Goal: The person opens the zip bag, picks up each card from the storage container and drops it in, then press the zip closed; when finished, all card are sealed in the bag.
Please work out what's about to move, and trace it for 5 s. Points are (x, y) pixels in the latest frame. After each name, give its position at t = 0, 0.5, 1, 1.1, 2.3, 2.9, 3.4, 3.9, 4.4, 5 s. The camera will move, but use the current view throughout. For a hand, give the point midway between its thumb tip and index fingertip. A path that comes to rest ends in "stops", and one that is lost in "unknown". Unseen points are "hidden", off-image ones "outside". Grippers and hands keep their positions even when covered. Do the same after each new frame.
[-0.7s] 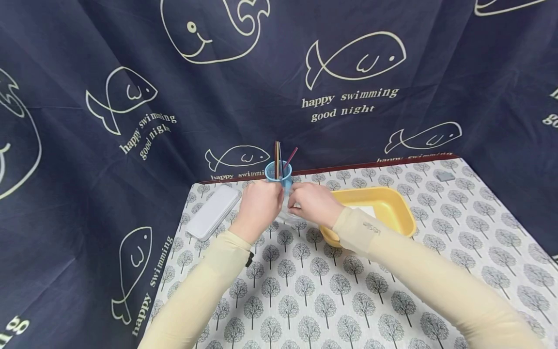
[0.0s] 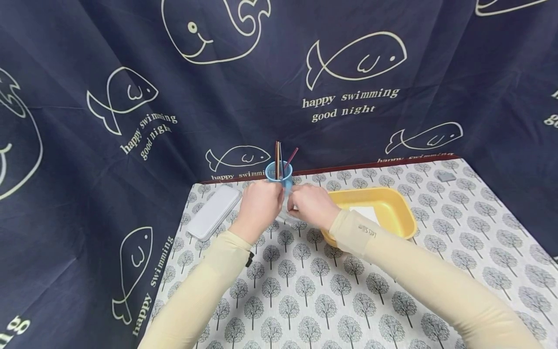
right hand: (295, 215) (297, 213) (313, 204) (318, 202) (370, 201) (371, 214) (372, 221) (372, 220) (373, 210) (374, 208)

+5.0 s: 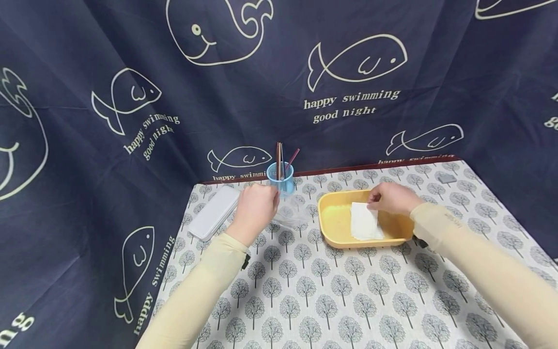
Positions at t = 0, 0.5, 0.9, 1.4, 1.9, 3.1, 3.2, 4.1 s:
thin white card: (364, 219) (355, 207) (340, 190) (323, 188) (309, 197) (293, 208) (292, 209) (284, 211)
right hand: (375, 208) (367, 197) (356, 184) (342, 180) (329, 191) (307, 210) (305, 211) (294, 213)

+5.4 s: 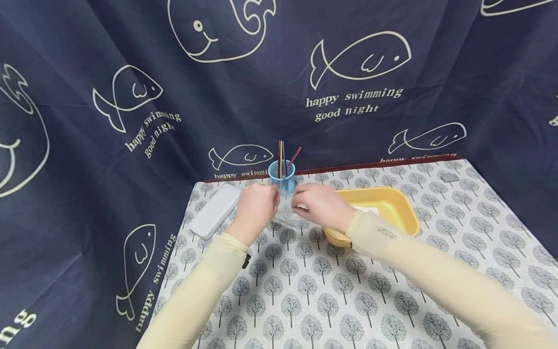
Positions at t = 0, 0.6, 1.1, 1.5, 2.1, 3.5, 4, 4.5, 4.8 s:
thin white card: (369, 211) (369, 211) (369, 211) (369, 211) (369, 211) (366, 220) (366, 219) (362, 218) (355, 209)
right hand: (299, 211) (336, 188) (357, 190) (367, 200) (374, 217) (373, 215) (376, 211) (375, 207) (373, 201)

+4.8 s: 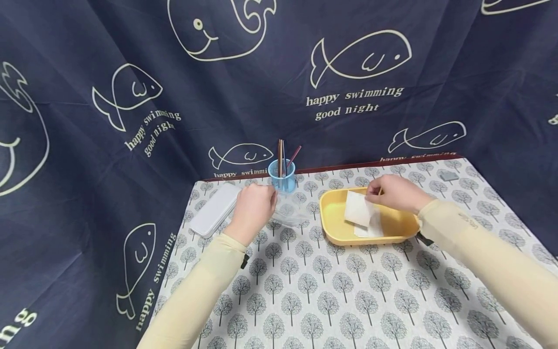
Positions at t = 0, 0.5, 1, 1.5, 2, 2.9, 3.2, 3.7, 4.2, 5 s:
thin white card: (358, 208) (344, 188) (320, 182) (305, 192) (298, 202) (293, 207) (292, 208) (288, 209) stops
right hand: (373, 200) (365, 185) (346, 181) (329, 192) (319, 201) (310, 208) (307, 209) (299, 213) stops

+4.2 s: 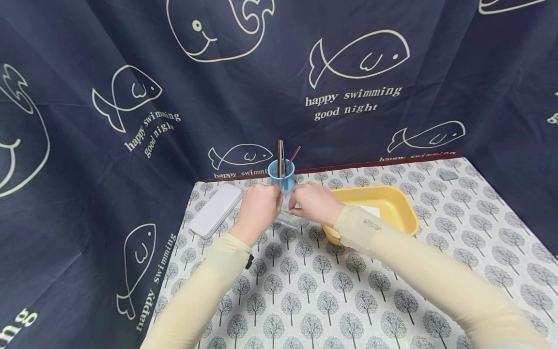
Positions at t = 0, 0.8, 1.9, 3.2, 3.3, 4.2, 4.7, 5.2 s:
thin white card: (371, 211) (371, 211) (371, 211) (371, 211) (371, 211) (367, 218) (365, 217) (360, 215)
right hand: (296, 213) (297, 214) (326, 191) (373, 210) (375, 214) (375, 218) (375, 209) (376, 205)

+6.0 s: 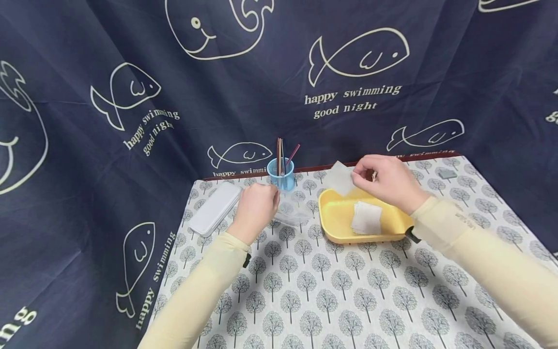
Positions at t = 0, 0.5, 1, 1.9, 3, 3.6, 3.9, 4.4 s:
thin white card: (340, 178) (314, 179) (301, 192) (292, 206) (286, 209) (286, 210) hidden hidden
right hand: (361, 178) (339, 180) (325, 191) (310, 204) (297, 213) (297, 214) (298, 211) (306, 198)

